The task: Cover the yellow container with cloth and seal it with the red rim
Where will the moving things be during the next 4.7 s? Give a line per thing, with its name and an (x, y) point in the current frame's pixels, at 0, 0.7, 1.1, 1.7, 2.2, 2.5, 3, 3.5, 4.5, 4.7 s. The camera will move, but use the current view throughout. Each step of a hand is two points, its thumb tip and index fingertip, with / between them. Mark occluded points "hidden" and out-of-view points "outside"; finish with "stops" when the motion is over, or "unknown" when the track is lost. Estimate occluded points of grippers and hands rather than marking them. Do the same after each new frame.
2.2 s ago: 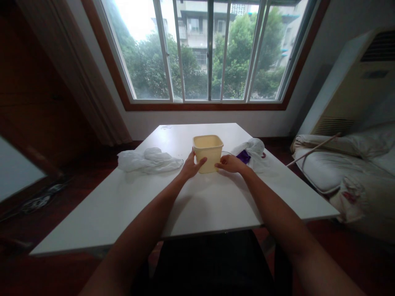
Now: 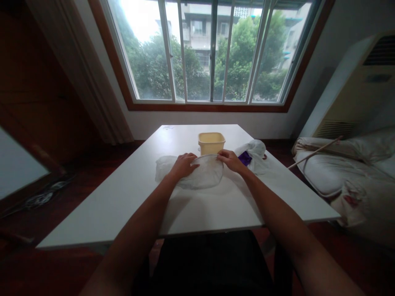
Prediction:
thin white cloth bag: (194, 172) (205, 167) (201, 173) (209, 172) (215, 163) (214, 165) (208, 171) (209, 171) (204, 168) (203, 164)
left hand: (198, 165)/(199, 161) (177, 149)/(178, 148) (184, 150)/(184, 153) (209, 171)/(207, 151) (190, 159)/(194, 157) (197, 155)/(197, 155) (182, 149)/(184, 148) (181, 155)/(180, 154) (188, 172)/(190, 161) unknown
right hand: (218, 157)/(218, 159) (232, 144)/(231, 144) (220, 156)/(222, 151) (217, 153)/(218, 153) (243, 140)/(242, 143) (226, 153)/(222, 144) (231, 145)/(234, 152) (248, 136)/(248, 139) (225, 169)/(217, 163) (233, 162)/(226, 157)

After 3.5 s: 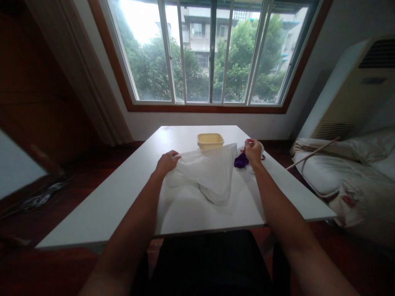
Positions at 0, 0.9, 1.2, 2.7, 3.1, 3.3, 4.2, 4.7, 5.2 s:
yellow plastic container: (210, 144) (210, 144) (210, 144) (202, 152) (206, 162) (206, 163) (197, 150) (198, 149) (204, 160)
thin white cloth bag: (207, 172) (203, 169) (201, 165) (217, 165) (224, 163) (227, 174) (218, 162) (217, 161) (220, 164)
left hand: (179, 156)/(179, 155) (187, 173)/(188, 162) unknown
right hand: (245, 138)/(246, 141) (223, 170)/(215, 163) (231, 163)/(224, 158) (216, 160)/(213, 159) (219, 157)/(217, 151) (213, 159)/(209, 156) (232, 150)/(229, 147) (222, 152)/(219, 150) (220, 148)/(220, 143)

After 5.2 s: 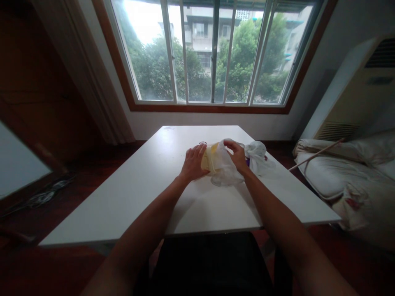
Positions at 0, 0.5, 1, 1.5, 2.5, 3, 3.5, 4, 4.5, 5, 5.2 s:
yellow plastic container: (207, 160) (211, 159) (214, 154) (210, 158) (208, 157) (208, 156) (209, 156) (207, 157) (210, 157) (216, 161) (215, 162)
thin white cloth bag: (223, 164) (221, 170) (220, 167) (208, 153) (208, 156) (208, 156) (209, 162) (210, 164) (209, 166) (214, 172) (215, 173)
left hand: (210, 171)/(206, 145) (217, 172)/(214, 149) (215, 170)/(202, 144) (202, 163)/(199, 151) (188, 160)/(190, 162) unknown
right hand: (223, 148)/(223, 143) (215, 160)/(213, 148) (223, 151)/(225, 139) (223, 150)/(223, 141) (221, 156)/(221, 150) (218, 156)/(217, 144) (225, 153)/(220, 145) (225, 149)/(219, 145) (216, 159)/(212, 152) (211, 173)/(205, 164) (217, 162)/(212, 159)

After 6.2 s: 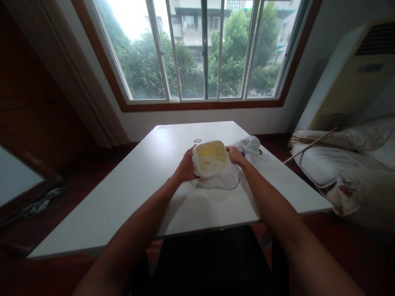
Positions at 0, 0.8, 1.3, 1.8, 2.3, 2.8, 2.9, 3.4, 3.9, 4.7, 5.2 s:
yellow plastic container: (209, 160) (208, 156) (209, 158) (208, 157) (205, 154) (204, 154) (204, 154) (204, 154) (203, 153) (200, 156) (200, 156)
thin white cloth bag: (215, 171) (212, 176) (213, 178) (213, 176) (213, 167) (212, 167) (212, 167) (211, 167) (211, 166) (205, 164) (202, 166)
red plastic rim: (260, 151) (260, 151) (260, 151) (260, 151) (260, 151) (260, 151) (260, 151) (260, 151) (243, 150) (207, 124) (175, 142)
crumpled white and purple plastic bag: (250, 150) (250, 150) (250, 150) (250, 150) (248, 151) (244, 150) (243, 150) (232, 143) (225, 145) stops
left hand: (205, 176)/(197, 148) (206, 175)/(198, 147) (206, 173)/(200, 148) (206, 173)/(199, 147) (203, 172)/(192, 145) (203, 171)/(192, 146) (203, 171)/(192, 146) (203, 171)/(192, 146) (203, 169)/(190, 145) (194, 167)/(186, 143) (195, 153)/(188, 138)
right hand: (221, 150)/(222, 151) (203, 161)/(202, 161) (202, 163)/(201, 166) (205, 155)/(202, 155) (243, 142)/(258, 134) (249, 148)/(253, 146) (251, 147)/(251, 148) (239, 143)/(238, 141) (245, 156)/(246, 151) (225, 134)/(222, 131) (202, 150)/(196, 148)

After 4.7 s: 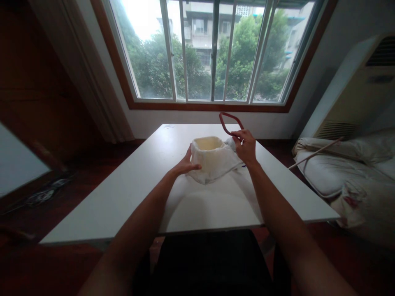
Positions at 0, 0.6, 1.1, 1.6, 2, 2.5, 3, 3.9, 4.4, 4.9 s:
yellow plastic container: (207, 156) (208, 156) (208, 156) (208, 156) (209, 156) (210, 156) (211, 157) (235, 150) (240, 144) (238, 144)
thin white cloth bag: (211, 164) (210, 166) (210, 166) (210, 166) (211, 166) (211, 167) (212, 168) (229, 153) (235, 147) (232, 147)
red plastic rim: (231, 125) (206, 140) (210, 142) (210, 142) (210, 142) (212, 144) (211, 145) (237, 138) (241, 132) (239, 133)
left hand: (200, 167)/(194, 143) (204, 153)/(198, 138) (203, 153)/(199, 143) (203, 152)/(199, 144) (198, 148)/(200, 146) (199, 148)/(199, 148) (205, 149)/(201, 147) (214, 176)/(212, 168) stops
right hand: (234, 136)/(230, 133) (211, 151)/(205, 148) (223, 143)/(221, 139) (225, 143)/(222, 143) (225, 143)/(222, 144) (223, 144)/(224, 148) (223, 148)/(219, 142) (233, 149)/(255, 134) (235, 148)/(258, 141) (237, 142)/(244, 139)

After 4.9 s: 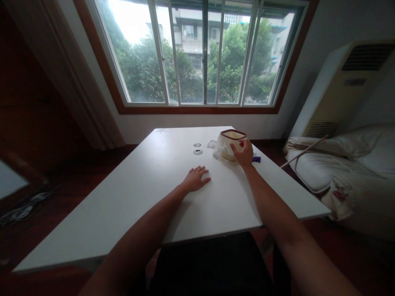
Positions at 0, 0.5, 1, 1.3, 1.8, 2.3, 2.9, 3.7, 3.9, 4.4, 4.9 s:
yellow plastic container: (232, 146) (237, 143) (237, 143) (237, 143) (237, 143) (239, 142) (222, 145) (197, 154) stops
thin white cloth bag: (227, 149) (235, 146) (235, 146) (235, 146) (235, 146) (234, 146) (219, 154) (197, 162) stops
red plastic rim: (233, 135) (238, 133) (238, 133) (238, 133) (238, 133) (239, 132) (222, 138) (204, 149) (204, 151) (203, 148) (217, 140)
left hand: (210, 178)/(209, 171) (210, 179)/(209, 171) (189, 165)/(184, 158) (191, 169)/(185, 163) (191, 170)/(185, 164) (191, 170)/(186, 164) (193, 167)/(186, 158) (197, 170)/(186, 144) (195, 168)/(188, 145) stops
right hand: (231, 144)/(238, 140) (218, 157)/(224, 146) (210, 164)/(214, 156) (209, 166)/(215, 159) (209, 167)/(215, 160) (227, 147)/(228, 140) (223, 151)/(224, 151) (207, 165)/(211, 162) (207, 166)/(207, 161) (207, 160)/(206, 161) (225, 146)/(223, 150)

